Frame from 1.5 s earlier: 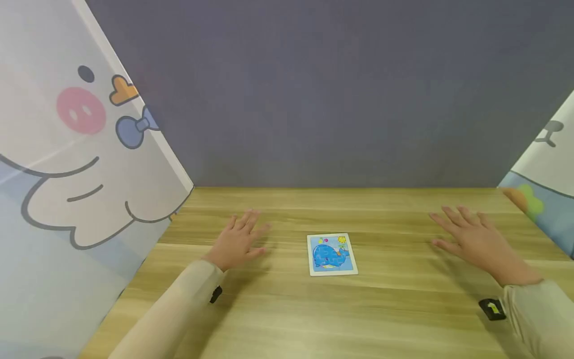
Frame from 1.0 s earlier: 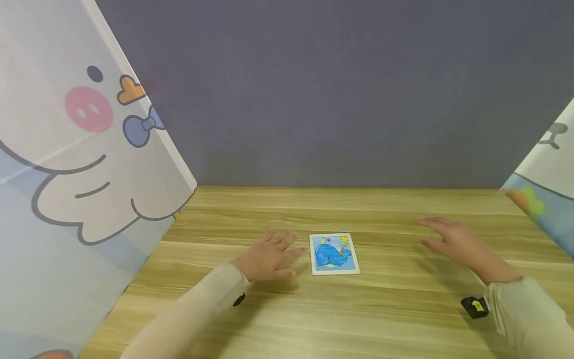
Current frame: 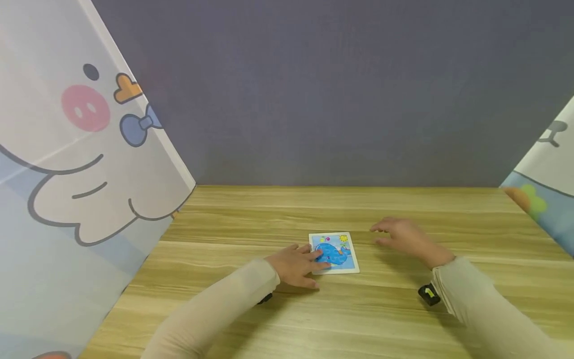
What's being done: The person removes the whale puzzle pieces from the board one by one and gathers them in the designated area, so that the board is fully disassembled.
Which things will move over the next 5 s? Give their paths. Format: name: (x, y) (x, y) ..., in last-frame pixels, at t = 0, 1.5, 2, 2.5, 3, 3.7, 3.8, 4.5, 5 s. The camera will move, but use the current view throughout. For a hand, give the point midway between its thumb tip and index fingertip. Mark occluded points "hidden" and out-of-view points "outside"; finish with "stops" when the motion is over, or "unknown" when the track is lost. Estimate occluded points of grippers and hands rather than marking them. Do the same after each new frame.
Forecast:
whale puzzle board: (334, 252) (338, 266) stops
light blue corner puzzle piece: (317, 240) (317, 240) (317, 240) (323, 248) (323, 248) (325, 249) (325, 249) (343, 246) (366, 244)
left hand: (326, 281) (332, 296) (331, 297) (328, 291) stops
right hand: (377, 240) (328, 252) (322, 256) (320, 257) (320, 254) (322, 252) (322, 252) (338, 243) (362, 241)

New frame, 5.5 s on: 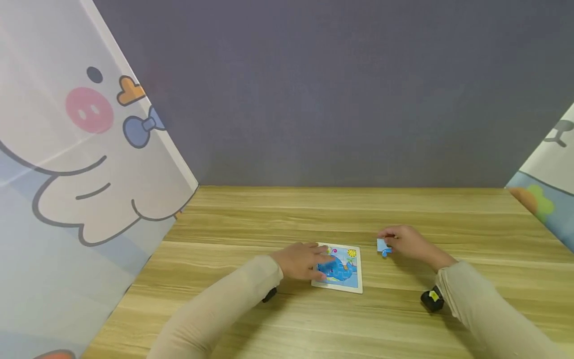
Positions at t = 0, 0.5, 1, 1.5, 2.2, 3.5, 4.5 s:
light blue corner puzzle piece: (384, 246) (403, 245) (410, 246) (412, 249) (411, 250) hidden (412, 247)
right hand: (385, 243) (406, 241) (413, 242) (416, 245) (416, 246) (358, 245) (335, 258)

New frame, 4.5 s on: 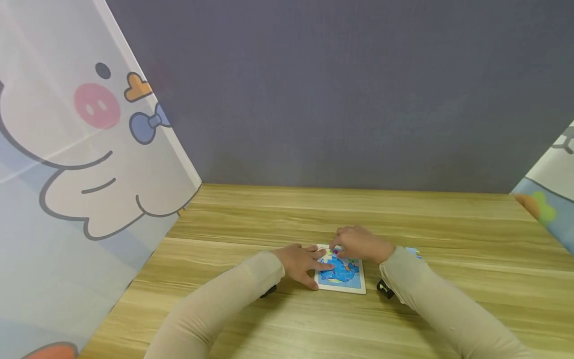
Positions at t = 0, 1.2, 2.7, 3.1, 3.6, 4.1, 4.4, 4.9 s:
puzzle piece with pink ball: (338, 252) (337, 251) (341, 250) (353, 251) (375, 249) (395, 251) (409, 252) (424, 253)
right hand: (336, 260) (335, 261) (337, 255) (348, 250) (371, 250) (394, 251) (411, 251) (430, 252)

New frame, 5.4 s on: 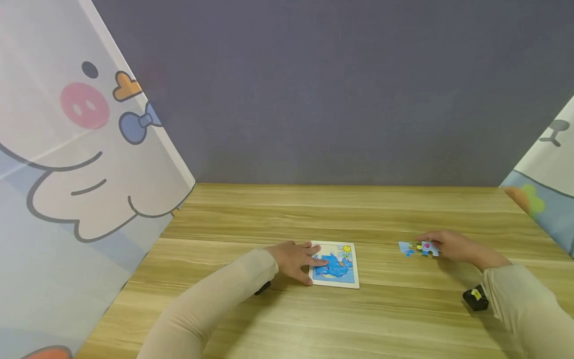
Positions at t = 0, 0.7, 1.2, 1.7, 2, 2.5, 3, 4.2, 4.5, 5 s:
right hand: (433, 247) (438, 248) (439, 245) (407, 245) (384, 250) (354, 253) (351, 256) (346, 261) (345, 256) (350, 245)

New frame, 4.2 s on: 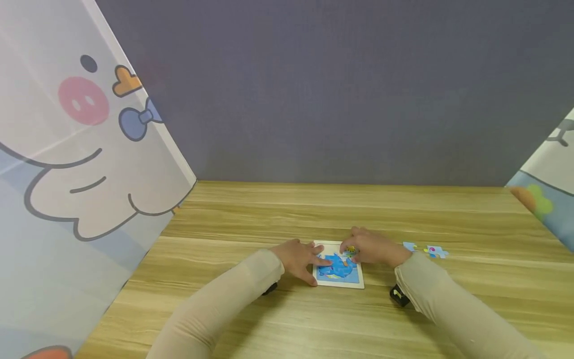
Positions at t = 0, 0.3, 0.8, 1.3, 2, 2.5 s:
puzzle piece with yellow sun: (351, 250) (350, 249) (353, 249) (385, 248) (434, 247) (455, 249)
right hand: (348, 264) (347, 259) (353, 248) (386, 247) (436, 243) (460, 245)

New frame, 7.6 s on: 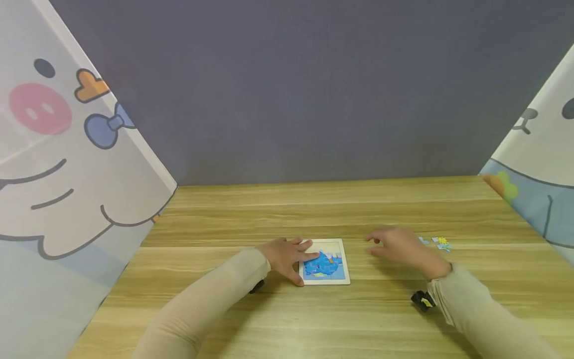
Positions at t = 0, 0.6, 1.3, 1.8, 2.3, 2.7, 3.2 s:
right hand: (369, 252) (346, 260) (343, 266) (342, 267) (343, 267) (344, 270) (339, 265)

